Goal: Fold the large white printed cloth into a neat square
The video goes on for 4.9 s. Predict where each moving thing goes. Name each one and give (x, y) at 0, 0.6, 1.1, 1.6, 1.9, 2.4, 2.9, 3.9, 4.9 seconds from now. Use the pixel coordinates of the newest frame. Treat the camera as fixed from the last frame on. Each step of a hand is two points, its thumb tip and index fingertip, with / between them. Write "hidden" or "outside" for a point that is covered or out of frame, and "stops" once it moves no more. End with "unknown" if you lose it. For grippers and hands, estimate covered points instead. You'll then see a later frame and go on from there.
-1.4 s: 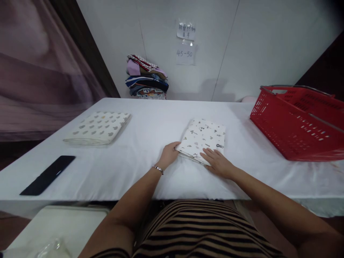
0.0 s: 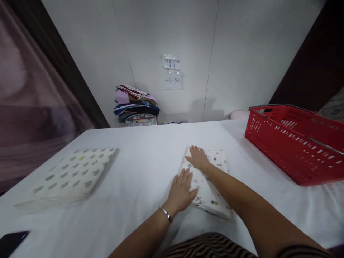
folded white cloth with small printed figures: (207, 179) (206, 177) (204, 176) (187, 164) (187, 164) (189, 165) stops
left hand: (196, 191)/(192, 174) (195, 189)/(193, 174) (185, 181)/(181, 176) (171, 151)/(170, 146) (176, 176)/(175, 170) (169, 190)/(171, 183) (168, 192)/(170, 186) (178, 182)/(179, 185) (170, 194)/(174, 190)
right hand: (187, 157)/(190, 149) (204, 157)/(208, 149) (212, 154)/(213, 149) (208, 160)/(214, 165) (210, 161)/(216, 167) (216, 164)/(222, 169) (215, 167)/(221, 172) (202, 175)/(200, 178) (206, 184)/(201, 182)

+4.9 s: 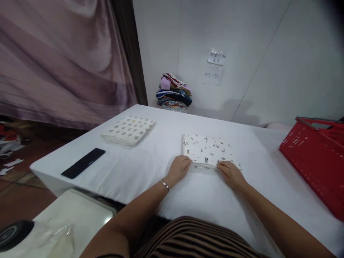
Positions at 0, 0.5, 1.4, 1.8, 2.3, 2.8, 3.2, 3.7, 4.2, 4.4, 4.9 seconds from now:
left hand: (189, 163)/(193, 162) (187, 155)/(184, 157) (188, 162)/(186, 165) (186, 162)/(184, 165) (187, 161)/(183, 165) (186, 158)/(183, 163) (186, 158)/(183, 163) (186, 160)/(183, 165) (188, 163)/(184, 167) stops
right hand: (221, 169)/(216, 167) (197, 163)/(194, 159) (193, 156)/(191, 159) (192, 162)/(190, 163) (199, 164)/(194, 159) (237, 163)/(241, 168) (233, 164)/(240, 169) (232, 164)/(238, 167) (232, 165)/(230, 164) (222, 167)/(218, 166) (221, 171)/(217, 164)

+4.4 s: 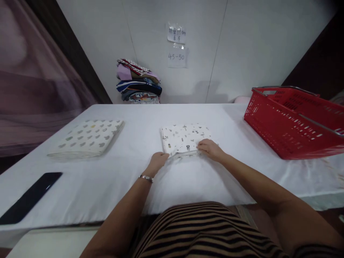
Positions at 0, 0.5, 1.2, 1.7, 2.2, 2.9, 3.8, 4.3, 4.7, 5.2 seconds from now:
left hand: (168, 156)/(165, 160) (168, 156)/(166, 161) (186, 156)/(182, 144) (186, 158)/(181, 145) (178, 134)/(171, 128) (177, 135)/(171, 129) (182, 151)/(177, 140) (181, 158)/(178, 149) (170, 161)/(171, 153) (171, 164)/(169, 152)
right hand: (200, 149)/(197, 149) (200, 153)/(195, 148) (200, 158)/(195, 149) (199, 138)/(200, 132) (199, 139)/(199, 133) unknown

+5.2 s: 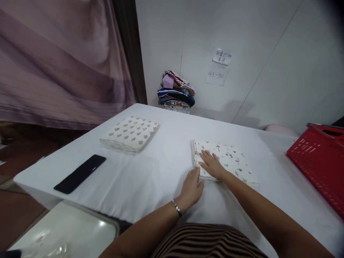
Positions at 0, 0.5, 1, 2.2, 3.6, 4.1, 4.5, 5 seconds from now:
left hand: (202, 181)/(201, 168) (204, 186)/(202, 170) (203, 184)/(202, 170) (192, 149)/(195, 150) (193, 142)/(194, 137) (192, 141)/(196, 140) (193, 141)/(192, 140) (202, 159)/(195, 166)
right hand: (200, 162)/(199, 154) (196, 152)/(196, 145) (195, 150)/(195, 144) (203, 152)/(200, 142) (242, 149)/(239, 150) (235, 147)/(235, 149) (236, 147)/(238, 146) (248, 170)/(251, 167)

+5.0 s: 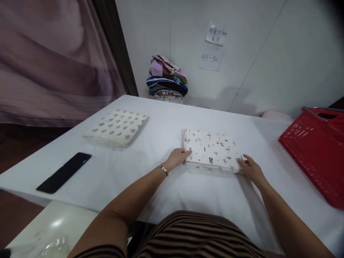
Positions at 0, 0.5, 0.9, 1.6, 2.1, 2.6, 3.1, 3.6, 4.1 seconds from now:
left hand: (191, 151)/(184, 158) (192, 157)/(185, 163) (189, 153)/(183, 162) (188, 164)/(186, 166) (186, 165)/(185, 167) (183, 165)/(184, 166) (188, 166)/(186, 169) (187, 166)/(188, 169) (188, 160)/(185, 167)
right hand: (238, 159)/(241, 156) (239, 161)/(240, 159) (240, 162)/(242, 156) (192, 157)/(191, 161) (191, 159)/(191, 163) (193, 162)/(190, 161) (194, 161)/(190, 160) (193, 165)/(188, 162) (202, 167)/(196, 163)

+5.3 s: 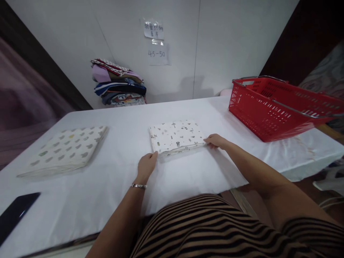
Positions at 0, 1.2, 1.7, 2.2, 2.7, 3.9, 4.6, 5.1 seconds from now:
folded white cloth with small printed figures: (177, 137) (180, 138) (180, 137) (179, 138) (179, 138) (182, 137) (181, 141) (181, 142)
left hand: (157, 152)/(156, 161) (164, 152)/(163, 148) (175, 154)/(176, 151) (174, 154)/(175, 152) (171, 156)/(174, 154) (170, 140)/(168, 133) (165, 138)/(161, 132) (160, 129)/(157, 127)
right hand: (202, 140)/(207, 143) (202, 144)/(199, 142) (196, 148)/(194, 150) (195, 150)/(193, 150) (195, 151)/(193, 153) (177, 156)/(174, 144) (191, 133)/(192, 127) (186, 128)/(188, 123)

